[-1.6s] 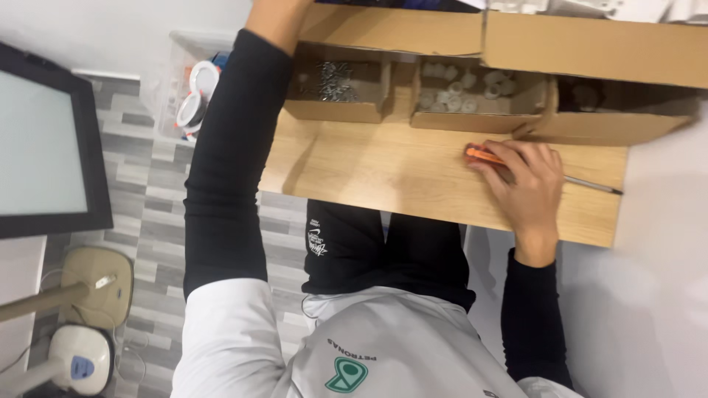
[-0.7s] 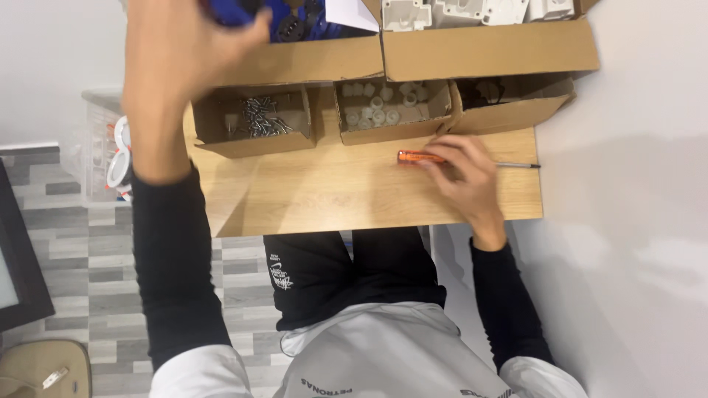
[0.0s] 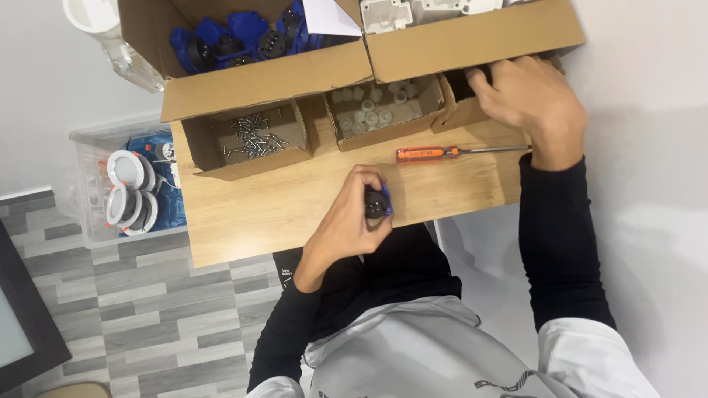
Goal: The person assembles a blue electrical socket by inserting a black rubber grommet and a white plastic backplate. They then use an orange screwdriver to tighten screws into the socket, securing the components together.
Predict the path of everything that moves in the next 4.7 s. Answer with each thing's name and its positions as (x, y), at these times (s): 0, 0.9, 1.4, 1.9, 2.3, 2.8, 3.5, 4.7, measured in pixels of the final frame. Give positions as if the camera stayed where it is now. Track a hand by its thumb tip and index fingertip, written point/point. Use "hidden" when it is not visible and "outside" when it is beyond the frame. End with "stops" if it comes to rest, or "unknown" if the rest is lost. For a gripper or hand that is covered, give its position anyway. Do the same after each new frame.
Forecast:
blue electrical socket: (377, 202) (385, 197) (384, 196) (384, 194) (379, 188) (375, 186) (375, 186) (381, 187)
black rubber gasket: hidden hidden hidden hidden (473, 147) (397, 192) (382, 192) (382, 186)
left hand: (387, 214)/(377, 190) (401, 217)/(384, 183) (398, 213)/(382, 173) (401, 213)/(382, 171) (377, 203)/(363, 185) (389, 206)/(389, 212) (373, 202)/(381, 209) (371, 200)/(379, 204)
right hand: (475, 68)/(496, 80) (465, 95)/(490, 77) unknown

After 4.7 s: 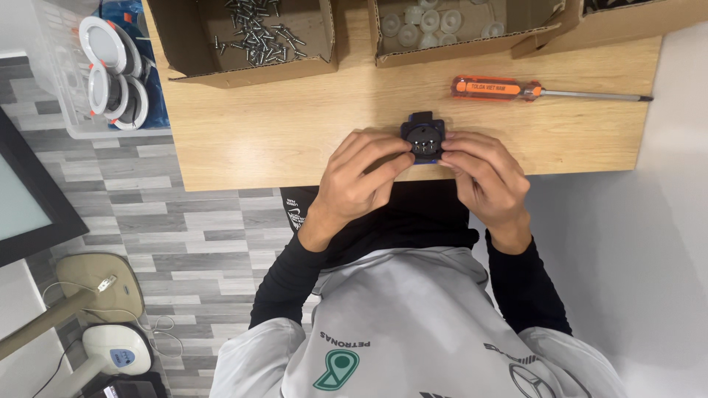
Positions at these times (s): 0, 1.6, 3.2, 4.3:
blue electrical socket: (424, 140) (421, 145) (373, 163) (413, 159)
black rubber gasket: (424, 137) (421, 142) (375, 159) hidden
left hand: (406, 155)/(415, 161) (405, 162)/(407, 165) (385, 181)/(371, 133) (424, 193)/(412, 135)

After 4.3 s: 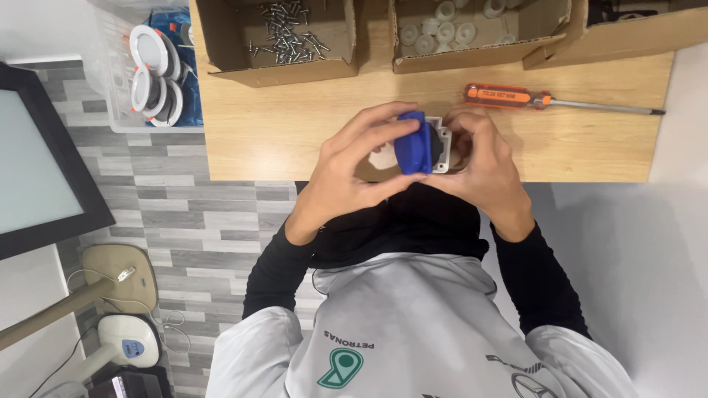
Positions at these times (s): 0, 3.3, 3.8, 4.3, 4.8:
blue electrical socket: (418, 144) (414, 152) (414, 131) stops
white plastic socket backplate housing: (438, 146) (411, 156) (411, 135) stops
small white cable grommet: hidden hidden (481, 129) (455, 132) (449, 134)
left hand: (428, 179)/(418, 121) (429, 168)/(429, 141) (419, 153)/(405, 123) (417, 151)/(402, 117) (420, 156)/(403, 121)
right hand: (408, 158)/(450, 128) (438, 29)/(496, 54) (460, 139)/(482, 125) (448, 141)/(461, 124) (446, 139)/(452, 128)

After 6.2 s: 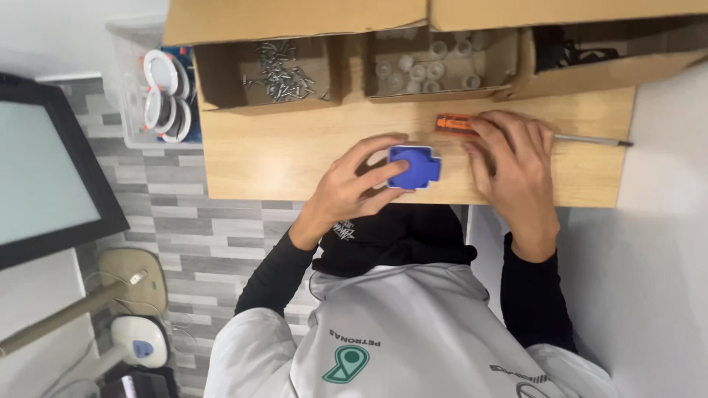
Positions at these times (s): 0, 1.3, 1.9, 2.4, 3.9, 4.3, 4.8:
orange-handled screwdriver: (524, 132) (334, 61) (401, 66) (562, 133) (571, 176) (538, 182) (490, 187)
blue electrical socket: (414, 167) (387, 167) (368, 176) (378, 187) (388, 177) (395, 175) (395, 179)
white plastic socket backplate housing: (410, 163) (377, 167) (358, 177) (368, 188) (386, 178) (392, 177) (390, 184)
small metal screw: hidden hidden (242, 72) (336, 125) (407, 186) (405, 188) (387, 203)
left hand: (409, 186)/(409, 166) (396, 184)/(394, 156) (367, 188)/(354, 169) (349, 143)/(317, 127) (412, 194)/(408, 176) (410, 191)/(411, 166) (406, 190)/(409, 167)
right hand: (468, 139)/(471, 120) (335, 83)/(330, 62) (405, 97)/(432, 72) (654, 204)/(666, 129) (657, 211)/(630, 134) (571, 210)/(572, 146) (488, 227)/(499, 138)

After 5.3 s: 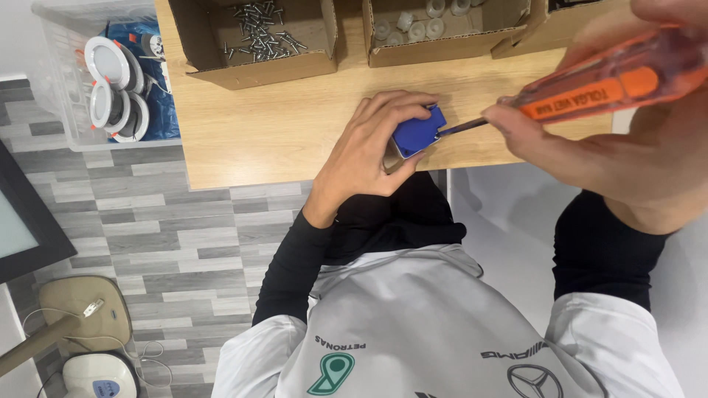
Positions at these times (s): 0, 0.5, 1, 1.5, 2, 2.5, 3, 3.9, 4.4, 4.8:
orange-handled screwdriver: (525, 108) (523, 135) (528, 110) (515, 133) (520, 129) (517, 131) (520, 130) (519, 123) (518, 113) (520, 119)
right hand: (485, 107)/(629, 5) (570, 125)/(505, 104) (464, 107)/(629, 18) (605, 73)/(519, 113) (489, 156)/(586, 52) (489, 148)/(537, 104) (567, 156)/(600, 81) (535, 143)/(511, 90) (445, 154)/(598, 72) (544, 129)/(571, 75)

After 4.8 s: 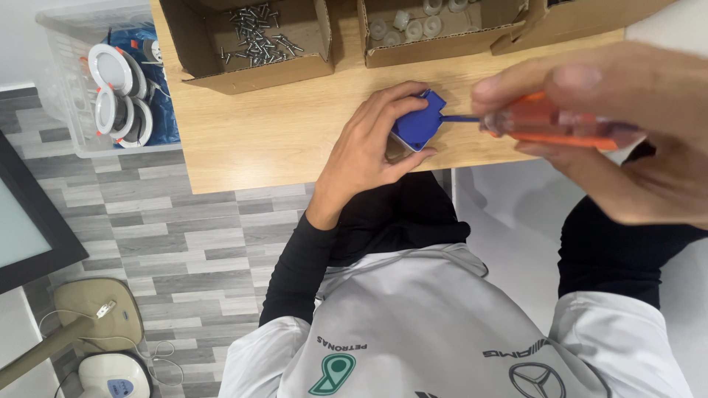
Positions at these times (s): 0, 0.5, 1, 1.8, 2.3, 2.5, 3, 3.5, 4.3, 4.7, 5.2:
orange-handled screwdriver: (509, 119) (512, 95) (511, 111) (567, 48) (340, 1) outside outside (480, 64) (553, 127) (555, 131) (623, 151)
small metal screw: hidden hidden hidden hidden hidden hidden outside (284, 51) (355, 116) (367, 127) (413, 166)
left hand: (437, 148)/(425, 103) (439, 153)/(425, 103) (425, 150)/(421, 106) (431, 154)/(420, 102) (435, 157)/(417, 99) (434, 156)/(415, 99) (434, 161)/(417, 95) (328, 129)/(308, 101) (370, 117)/(366, 105) (372, 127)/(370, 120) (442, 198)/(428, 134)
right hand: (537, 128)/(557, 74) (448, 105)/(592, 106) (525, 106)/(507, 86) (624, 126)/(611, 82) (375, 16)/outside (356, 6)/outside (374, 5)/outside (564, 78)/(624, 54) (649, 141)/(685, 106) (658, 143)/(648, 112) outside/(651, 135)

